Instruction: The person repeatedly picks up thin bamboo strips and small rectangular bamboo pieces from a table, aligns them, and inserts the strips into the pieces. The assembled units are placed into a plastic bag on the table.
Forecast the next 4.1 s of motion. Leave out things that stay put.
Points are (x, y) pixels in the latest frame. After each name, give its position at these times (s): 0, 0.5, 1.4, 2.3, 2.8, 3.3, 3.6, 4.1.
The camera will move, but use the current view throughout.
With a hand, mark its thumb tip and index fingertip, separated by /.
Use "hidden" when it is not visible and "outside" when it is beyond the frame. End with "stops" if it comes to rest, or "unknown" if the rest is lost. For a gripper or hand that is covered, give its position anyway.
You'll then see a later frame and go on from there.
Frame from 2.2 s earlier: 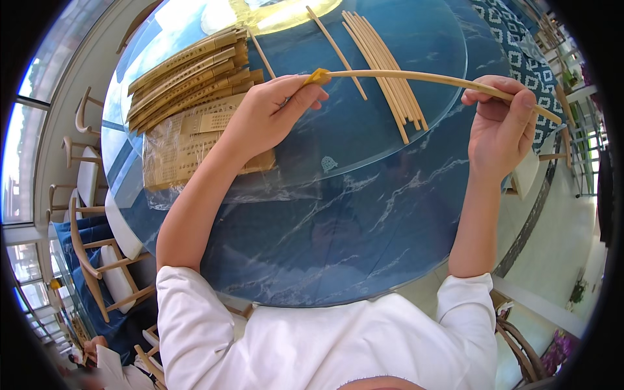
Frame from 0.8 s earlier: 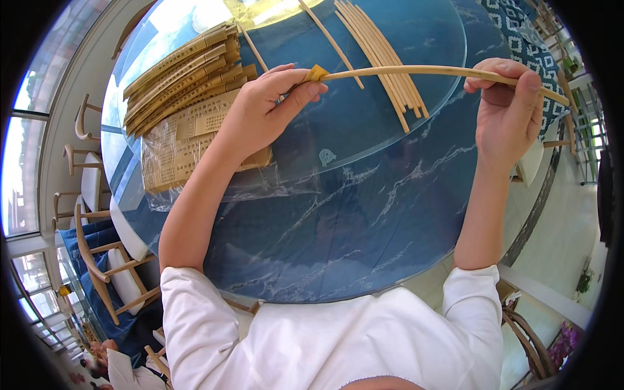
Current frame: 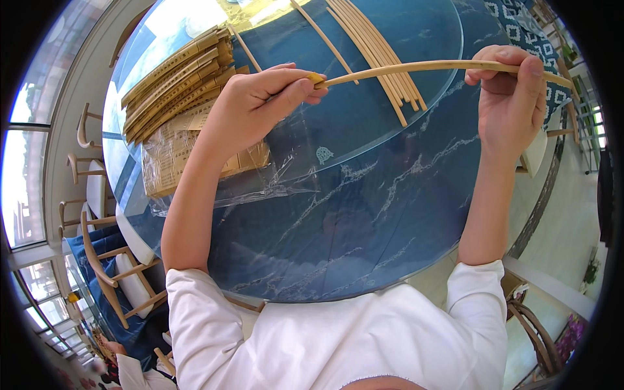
gold paper chopstick sleeve: (312, 79) (314, 87) (309, 86) (305, 97) (276, 95) (290, 100) (290, 93) (281, 90)
bamboo chopstick: (449, 64) (431, 55) (419, 58) (410, 62) (385, 58) (381, 65) (371, 58) (359, 56)
left hand: (307, 91)/(318, 81) (306, 96)/(320, 83) (299, 93)/(312, 89) (306, 110)/(321, 92) (286, 107)/(303, 76) (298, 113)/(310, 76) (304, 107)/(309, 68) (293, 89)/(284, 87)
right hand: (539, 67)/(497, 54) (517, 46)/(483, 41) (509, 42)/(477, 42) (499, 39)/(466, 41) (480, 33)/(451, 39) (442, 32)/(417, 44) (443, 30)/(427, 39) (458, 35)/(430, 32)

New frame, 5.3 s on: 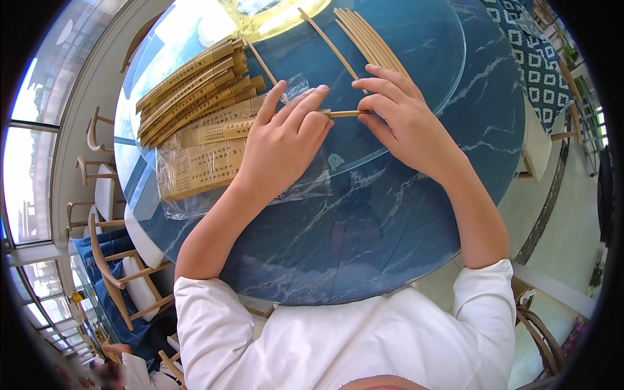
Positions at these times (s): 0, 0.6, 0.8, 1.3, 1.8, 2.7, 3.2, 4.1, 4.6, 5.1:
gold paper chopstick sleeve: (244, 128) (248, 134) (246, 142) (267, 135) (269, 130) (256, 136) (260, 137) (266, 136) (257, 132) (247, 131)
left hand: (327, 124)/(317, 123) (327, 135)/(315, 133) (330, 140)/(319, 122) (278, 149)/(269, 120) (233, 155)/(206, 130) (233, 154)/(219, 131) (238, 155)/(233, 136) (247, 152)/(240, 132) (244, 147)/(239, 129) (240, 146)/(232, 125)
right hand: (362, 116)/(367, 110) (354, 127)/(352, 119) (347, 125)/(346, 117) (354, 124)/(349, 118) (362, 110)/(359, 101) (352, 122)/(342, 98) (352, 120)/(340, 97) (353, 108)/(352, 97) (323, 117)/(324, 98) (305, 114)/(311, 99)

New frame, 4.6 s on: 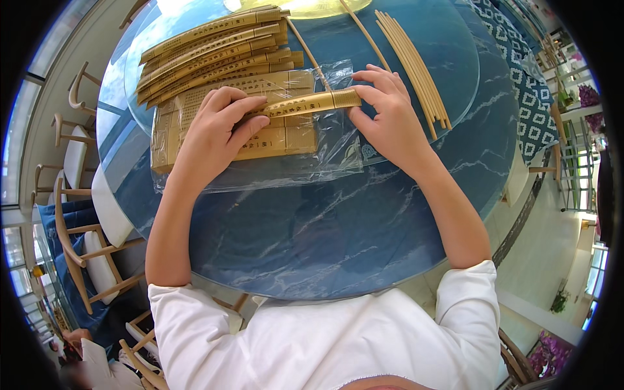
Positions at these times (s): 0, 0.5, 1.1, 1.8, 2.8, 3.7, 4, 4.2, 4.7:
gold paper chopstick sleeve: (278, 108) (265, 105) (268, 102) (294, 84) (306, 86) (302, 84) (313, 92) (318, 96) (322, 103)
bamboo chopstick: (309, 53) (309, 53) (416, 51) (419, 66) (405, 72) (385, 73) (409, 82) (408, 88) (391, 95)
left hand: (262, 121)/(258, 101) (255, 120)/(250, 96) (262, 114)/(259, 90) (286, 88)/(280, 89) (294, 88)/(294, 86) (289, 89)/(288, 81) (299, 95)/(301, 88) (306, 101)/(308, 93) (311, 106)/(315, 99)
right hand: (347, 108)/(352, 91) (328, 101)/(337, 89) (494, 67)/(485, 65) (507, 77)/(495, 75) (476, 66)/(461, 71) (445, 75)/(431, 65) (422, 81)/(406, 74) (411, 90)/(395, 83) (391, 100)/(388, 99)

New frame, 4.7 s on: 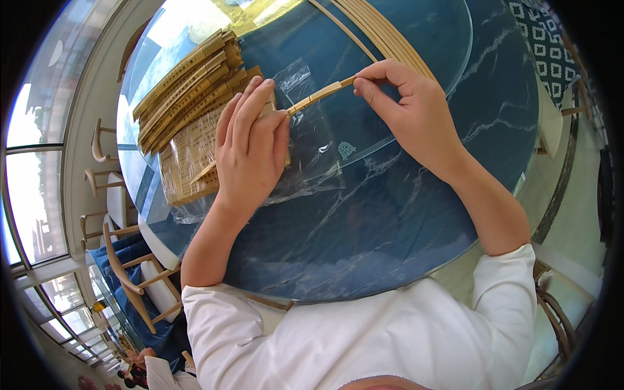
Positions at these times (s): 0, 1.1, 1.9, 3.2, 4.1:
gold paper chopstick sleeve: (290, 111) (256, 149) (239, 153) (306, 10) (299, 13)
left hand: (284, 116)/(281, 110) (310, 136)/(312, 123) (301, 172)/(265, 126) (308, 169)/(270, 123) (301, 172)/(267, 125)
right hand: (361, 83)/(361, 82) (346, 116)/(338, 99) (336, 135)/(327, 118) outside (288, 118)/(282, 102)

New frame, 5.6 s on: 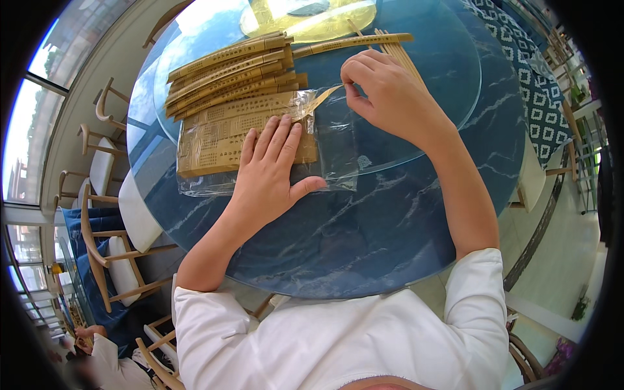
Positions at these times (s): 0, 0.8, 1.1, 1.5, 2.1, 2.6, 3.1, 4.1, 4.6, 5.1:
bamboo chopstick: (363, 37) (363, 37) (363, 37) (363, 37) (385, 68) (466, 89) (437, 88) (428, 82) (473, 95) (465, 101)
gold paper chopstick sleeve: (307, 108) (379, 68) (335, 70) (285, 125) (350, 94) (341, 85) (343, 94) (329, 111) (336, 87) (337, 97)
left hand: (322, 181)/(293, 122) (387, 98)/(371, 52) (314, 108)/(303, 81) (353, 128)/(350, 101) (349, 99)/(350, 105) (336, 89)/(346, 94) (336, 94)/(347, 95) (344, 112)/(349, 103) (338, 94)/(351, 90) (338, 106)/(351, 100)
right hand: (351, 86)/(352, 80) (454, 24)/(467, 19) (412, 67)/(420, 61) (373, 122)/(374, 113) (403, 98)/(402, 80) (537, 84)/(537, 79) (533, 93)/(533, 85) (395, 106)/(392, 86) (510, 102)/(497, 89) (503, 113)/(487, 95)

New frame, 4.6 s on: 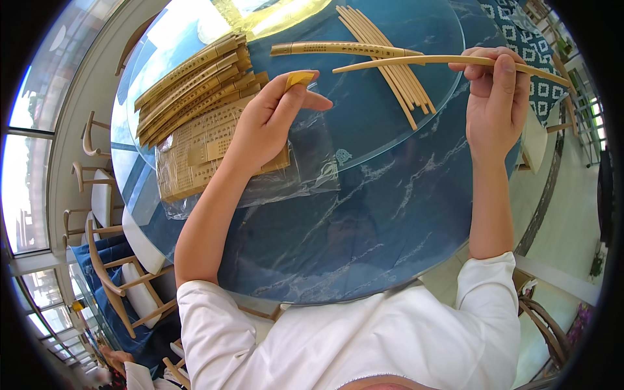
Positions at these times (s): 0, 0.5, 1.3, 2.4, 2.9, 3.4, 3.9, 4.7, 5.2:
bamboo chopstick: (453, 59) (444, 69) (447, 73) (453, 71) (461, 77) (460, 86) (446, 73) (441, 74) (421, 74)
gold paper chopstick sleeve: (297, 80) (302, 89) (308, 90) (321, 97) (323, 102) (314, 100) (330, 111) (321, 112) (319, 118)
left hand: (301, 88)/(316, 79) (305, 100)/(320, 90) (315, 105)/(326, 95) (315, 105)/(327, 100) (317, 109)/(331, 92) (316, 112)/(332, 74) (324, 119)/(341, 98) (321, 123)/(337, 102) (321, 128)/(339, 105)
right hand: (500, 62)/(482, 48) (494, 76)/(471, 58) (496, 80)/(475, 63) (500, 69)/(475, 57) (505, 82)/(483, 67) (504, 96)/(480, 76) (493, 64)/(469, 57) (496, 66)/(471, 52) (470, 53)/(452, 50)

